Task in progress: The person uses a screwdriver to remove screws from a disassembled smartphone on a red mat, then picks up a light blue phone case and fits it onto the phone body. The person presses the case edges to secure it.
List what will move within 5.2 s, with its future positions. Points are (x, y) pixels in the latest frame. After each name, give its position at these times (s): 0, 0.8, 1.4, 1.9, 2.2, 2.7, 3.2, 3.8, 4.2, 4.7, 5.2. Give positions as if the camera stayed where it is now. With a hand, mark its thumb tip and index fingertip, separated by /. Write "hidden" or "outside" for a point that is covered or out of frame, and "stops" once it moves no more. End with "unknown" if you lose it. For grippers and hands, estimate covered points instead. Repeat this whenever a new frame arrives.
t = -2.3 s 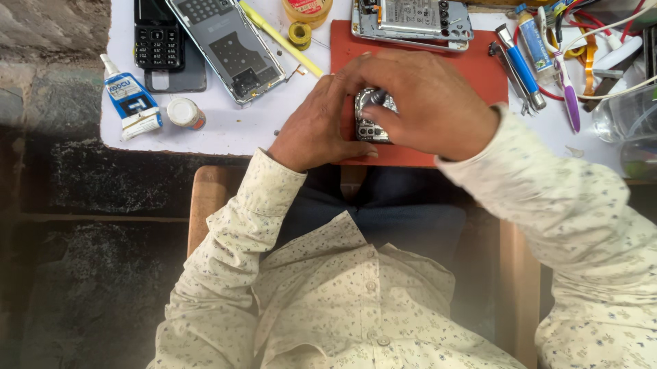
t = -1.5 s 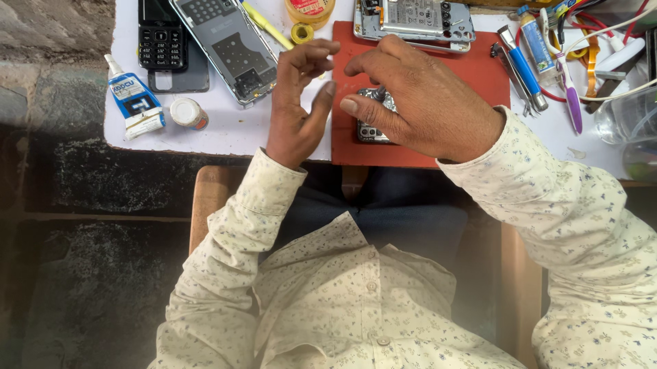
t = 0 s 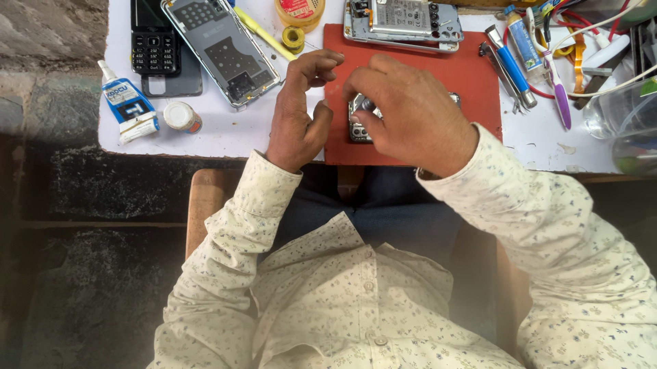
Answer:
grey precision screwdriver: (374, 111) (553, 86) (485, 49) (483, 47) (479, 54) (478, 56) (506, 54) (503, 52) (505, 50) (495, 42) (495, 33)
right hand: (360, 116)/(352, 97) (564, 99)/(559, 72) (482, 59)/(481, 39) (489, 56)/(492, 46) (486, 62)/(489, 49) (467, 65)/(476, 54) (489, 67)/(504, 53) (502, 65)/(502, 49) (492, 64)/(501, 48) (491, 53)/(495, 45) (476, 51)/(491, 46)

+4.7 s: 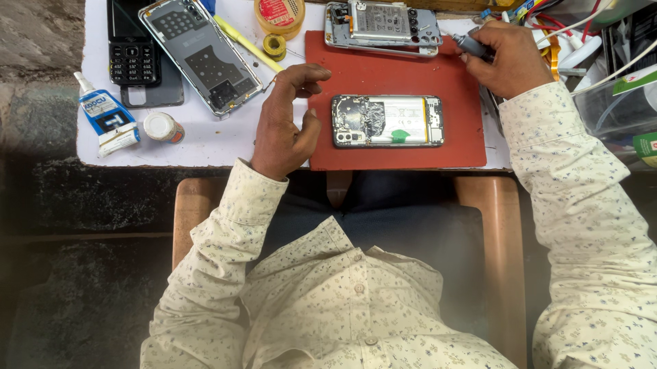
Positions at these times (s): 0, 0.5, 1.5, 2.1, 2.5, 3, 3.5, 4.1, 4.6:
grey precision screwdriver: (473, 46) (473, 38) (483, 26) (468, 28) (483, 18) (497, 14) (497, 25) (505, 28) (514, 22)
small black phone part: hidden hidden hidden hidden hidden (473, 33) (473, 39) (490, 44) (496, 37)
left hand: (309, 114)/(319, 74) (310, 114)/(320, 75) (310, 116)/(319, 77) (310, 116)/(319, 77) (310, 115)/(318, 74) (309, 115)/(319, 75) (407, 97)/(411, 47) (491, 53)/(496, 37) (490, 38)/(481, 33)
right hand: (470, 57)/(473, 50) (455, 56)/(469, 50) (475, 45)/(464, 44) (450, 44)/(453, 43) (463, 40)/(455, 37) (476, 40)/(468, 25) (478, 44)/(489, 28) (491, 51)/(511, 29) (502, 42)/(512, 1)

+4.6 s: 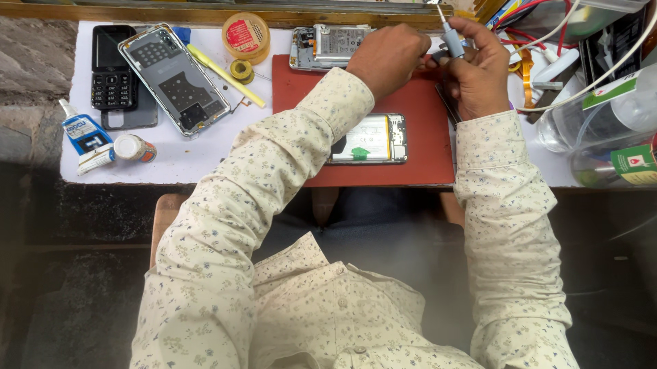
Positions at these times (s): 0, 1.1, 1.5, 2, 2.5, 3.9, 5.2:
grey precision screwdriver: (453, 42) (453, 42) (449, 45) (474, 50) (479, 48) (497, 39) (350, 144)
left hand: (430, 58)/(421, 54) (442, 62)/(442, 48) (432, 56)/(427, 48) (422, 59)/(418, 52) (427, 59)/(434, 46) (389, 52)/(377, 46) (294, 131)/(277, 121)
right hand: (444, 62)/(449, 22) (445, 59)/(450, 22) (439, 56)/(441, 33) (465, 53)/(473, 38) (470, 52)/(482, 34) (482, 44)/(504, 23) (344, 152)/(354, 134)

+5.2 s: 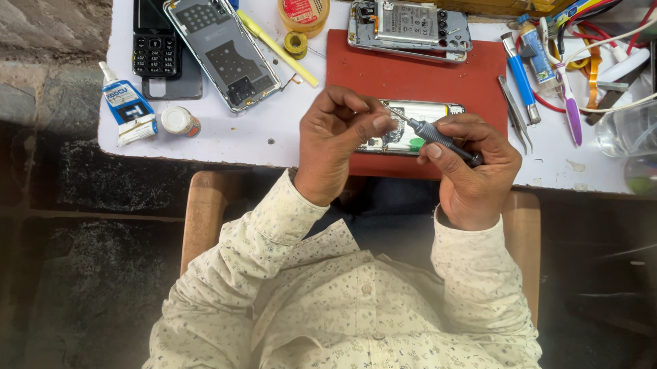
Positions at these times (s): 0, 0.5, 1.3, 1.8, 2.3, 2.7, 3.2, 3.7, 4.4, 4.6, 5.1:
grey precision screwdriver: (439, 139) (424, 143) (456, 133) (441, 140) (431, 140) (427, 137) (403, 121) (398, 115) (398, 103) (397, 102) (396, 97)
left hand: (379, 121)/(360, 108) (362, 116)/(343, 106) (370, 155)/(362, 93) (362, 158)/(368, 96) (364, 159)/(373, 104) (364, 158)/(374, 103) (362, 159)/(369, 97) (360, 160)/(364, 97) (358, 160)/(365, 93) (358, 160)/(363, 93) (391, 113)/(374, 35)
right hand: (431, 148)/(446, 129) (415, 150)/(429, 134) (449, 138)/(482, 124) (433, 145)/(451, 125) (424, 144)/(437, 125) (420, 142)/(432, 122) (402, 135)/(403, 112) (401, 126)/(400, 105) (373, 116)/(379, 84) (374, 114)/(383, 90) (365, 103)/(382, 70)

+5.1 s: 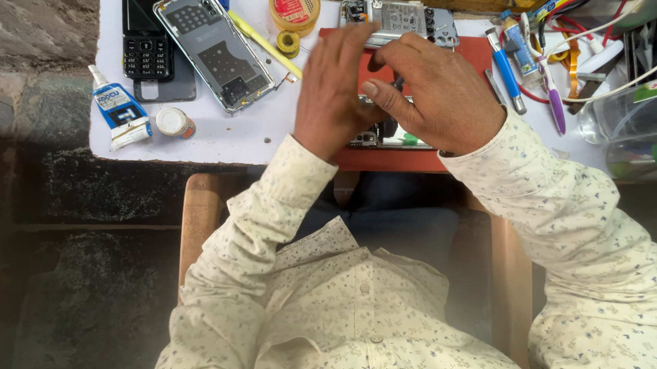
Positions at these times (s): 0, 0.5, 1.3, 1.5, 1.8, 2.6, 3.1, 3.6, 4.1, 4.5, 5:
grey precision screwdriver: (397, 86) (400, 88) (399, 97) (398, 98) (399, 95) (524, 86) (509, 73) (422, 118) (404, 119) (410, 120) (413, 121)
left hand: (390, 104)/(374, 27) (376, 103)/(362, 27) (360, 159)/(366, 102) (360, 159)/(366, 102) (361, 159)/(366, 102) (361, 155)/(366, 97) (363, 137)/(360, 95) (352, 116)/(352, 100) (348, 112)/(345, 108) (350, 112)/(346, 108) (353, 119)/(350, 114)
right hand: (368, 92)/(382, 61) (389, 105)/(377, 71) (391, 110)/(386, 74) (390, 108)/(387, 78) (392, 111)/(381, 73) (512, 83)/(525, 74) (496, 69)/(508, 59) (424, 122)/(424, 107) (404, 122)/(405, 108) (401, 127)/(408, 111) (405, 131)/(417, 110)

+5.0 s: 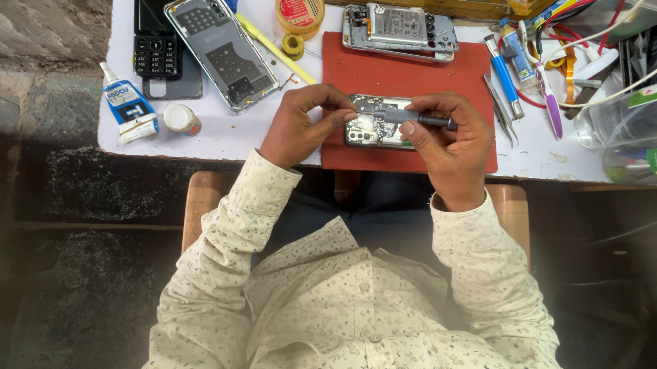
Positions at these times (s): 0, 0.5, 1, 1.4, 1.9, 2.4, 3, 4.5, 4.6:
grey precision screwdriver: (413, 118) (416, 134) (402, 133) (401, 132) (374, 126) (380, 124) (372, 125) (371, 130) (373, 131)
left hand: (354, 116)/(351, 111) (349, 105)/(351, 102) (350, 105)/(352, 103) (351, 105)/(353, 103) (331, 120)/(349, 100) (329, 129)/(348, 87) (356, 152)/(347, 79) (328, 107)/(340, 79) (327, 110)/(341, 83)
right hand: (404, 127)/(416, 107) (412, 144)/(418, 116) (396, 143)/(401, 115) (395, 142)/(399, 114) (369, 144)/(348, 113) (358, 126)/(365, 105) (350, 140)/(355, 100) (371, 139)/(352, 118) (373, 142)/(355, 119)

